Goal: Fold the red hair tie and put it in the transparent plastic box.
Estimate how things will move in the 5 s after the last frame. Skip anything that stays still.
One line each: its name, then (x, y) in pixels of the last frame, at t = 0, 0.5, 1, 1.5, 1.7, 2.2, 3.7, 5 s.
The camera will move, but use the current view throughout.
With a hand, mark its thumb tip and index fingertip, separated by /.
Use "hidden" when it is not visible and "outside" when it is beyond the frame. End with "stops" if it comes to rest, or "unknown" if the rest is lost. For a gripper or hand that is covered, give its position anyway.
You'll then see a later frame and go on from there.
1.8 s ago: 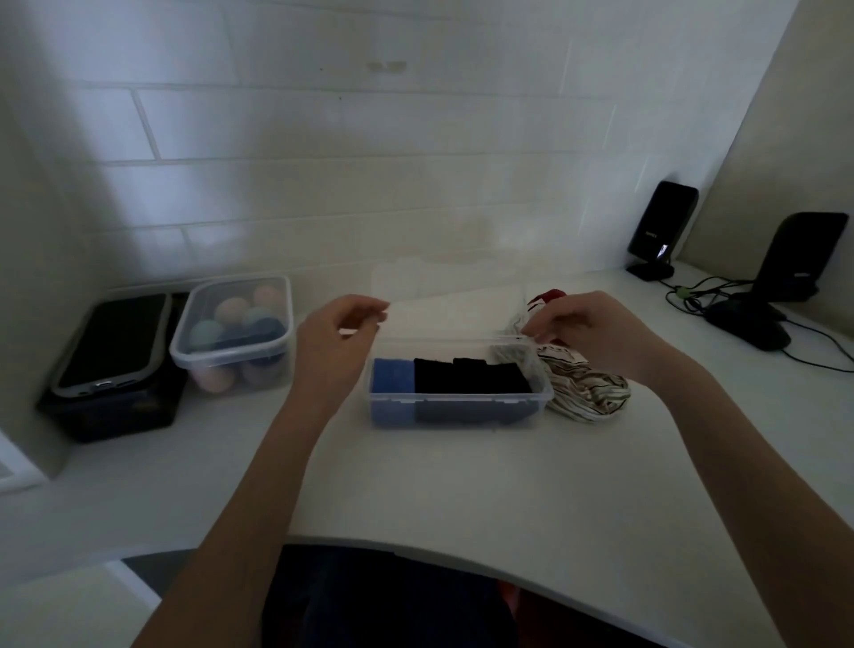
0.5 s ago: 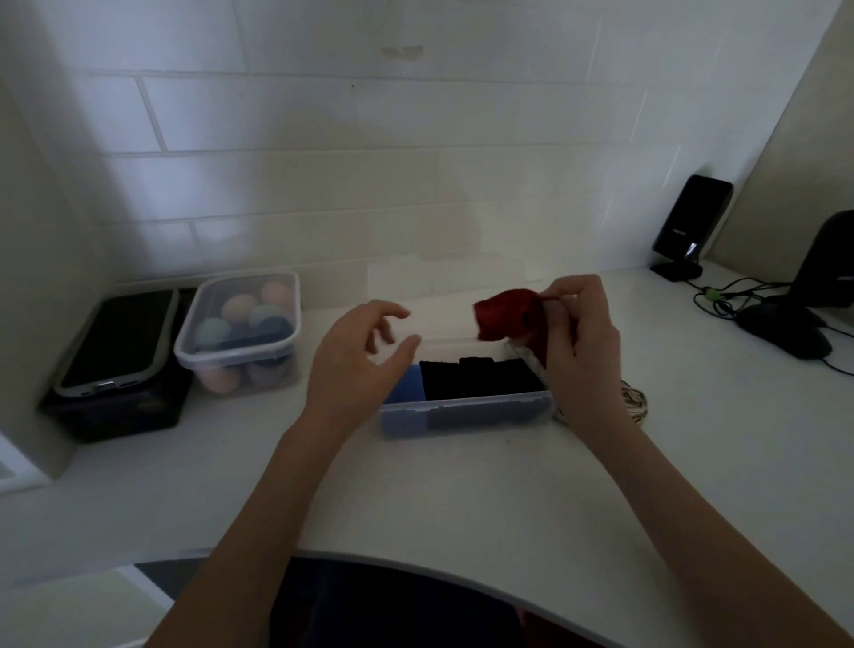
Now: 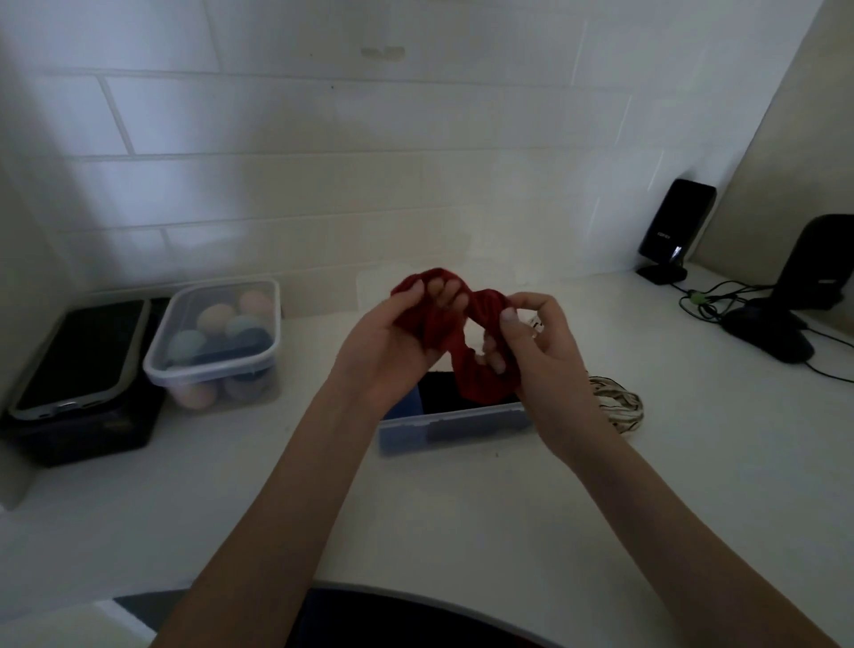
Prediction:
red hair tie: (460, 327) (459, 329) (459, 356) (443, 372) (414, 373) (418, 393) (409, 401) (447, 406)
striped hairband: (612, 402) (612, 402) (612, 402) (612, 402) (612, 402) (612, 402) (612, 402) (563, 358)
left hand: (432, 289)/(450, 285) (466, 339)/(481, 323) (469, 378)/(474, 347) (417, 374)/(426, 323) (387, 377)/(413, 342) (405, 390)/(419, 368) (406, 380)/(389, 352) (445, 375)/(451, 386)
right hand: (499, 311)/(497, 303) (471, 347)/(470, 315) (459, 356)/(476, 315) (447, 366)/(431, 326) (420, 375)/(402, 333) (425, 404)/(419, 392) (427, 411)/(412, 378) (558, 369)/(561, 368)

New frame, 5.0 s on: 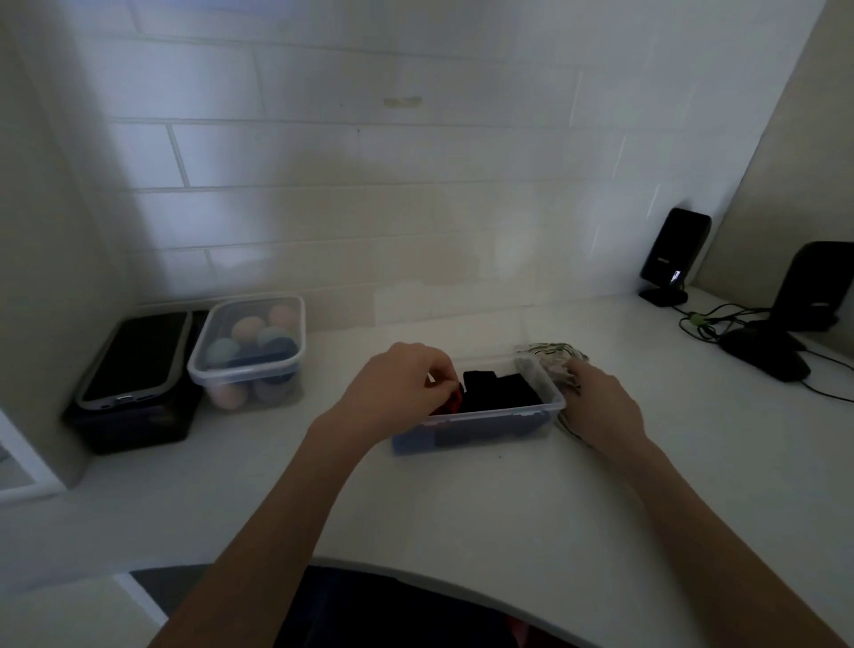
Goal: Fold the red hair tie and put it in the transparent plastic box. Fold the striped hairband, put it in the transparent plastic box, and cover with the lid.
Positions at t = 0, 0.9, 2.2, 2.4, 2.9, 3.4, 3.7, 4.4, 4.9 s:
red hair tie: (451, 398) (435, 407) stops
striped hairband: (559, 366) (538, 363) (578, 390) (595, 412) (571, 377) (556, 360) (516, 359) (500, 384) (501, 385)
left hand: (452, 380)/(457, 391) (476, 290)/(498, 299) (556, 380)/(570, 379) (574, 401)/(588, 399) (519, 357)/(528, 320) (509, 356)/(520, 330) (481, 363)/(486, 319) (487, 403)/(459, 373) (495, 400)/(463, 374)
right hand: (559, 381)/(561, 381) (579, 326)/(590, 365) (553, 348)/(541, 339) (554, 374)/(522, 338) (589, 375)/(577, 322) (569, 362)/(556, 339) (544, 350)/(506, 326) (545, 392)/(513, 368) (522, 394)/(515, 382)

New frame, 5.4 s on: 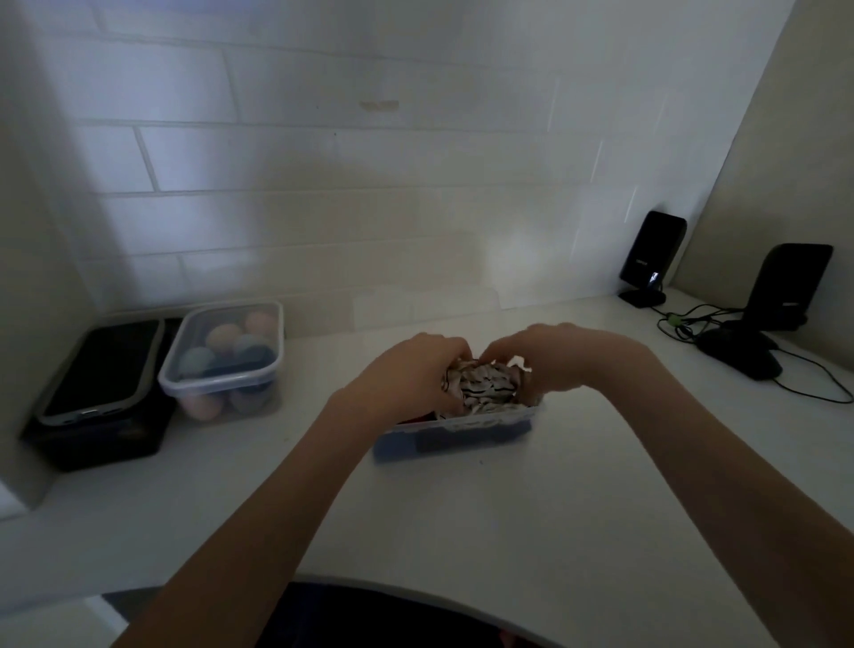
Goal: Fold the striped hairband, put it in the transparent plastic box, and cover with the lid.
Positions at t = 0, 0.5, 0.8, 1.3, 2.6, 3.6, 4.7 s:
striped hairband: (484, 387) (479, 400) (478, 400) (481, 399) (470, 386) (452, 382) (452, 382)
transparent plastic box with hinged lid: (455, 428) (455, 428) (455, 428) (455, 428) (455, 428) (455, 428) (443, 403)
left hand: (467, 405)/(470, 360) (455, 406)/(454, 369) (457, 411)/(458, 369) (455, 408)/(458, 369) (455, 406)/(460, 367) (354, 350)/(374, 344) (365, 370)/(368, 350)
right hand: (518, 396)/(478, 364) (503, 413)/(479, 382) (504, 410)/(479, 380) (512, 392)/(485, 378) (518, 389)/(483, 355) (503, 329)/(495, 322) (505, 357)/(493, 346)

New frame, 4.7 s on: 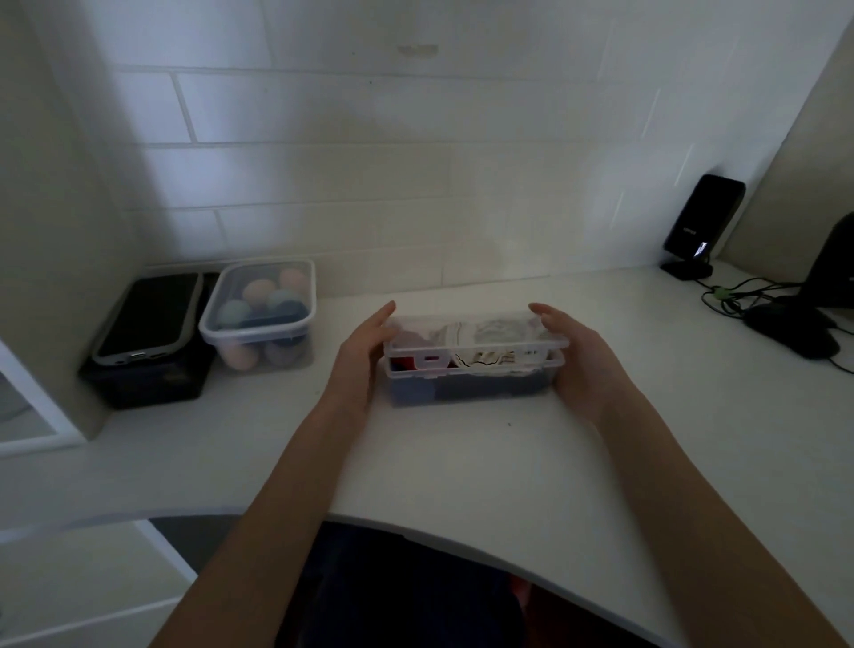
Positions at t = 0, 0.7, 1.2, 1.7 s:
striped hairband: (483, 345) (483, 345) (445, 329) (385, 282)
transparent plastic box with hinged lid: (474, 363) (468, 361) (451, 356) (398, 305)
left hand: (396, 328)/(399, 310) (393, 327)/(404, 325) (418, 377)/(431, 345) (387, 320)/(381, 283)
right hand: (538, 321)/(527, 310) (552, 326)/(530, 298) (463, 353)/(457, 334) (405, 302)/(405, 289)

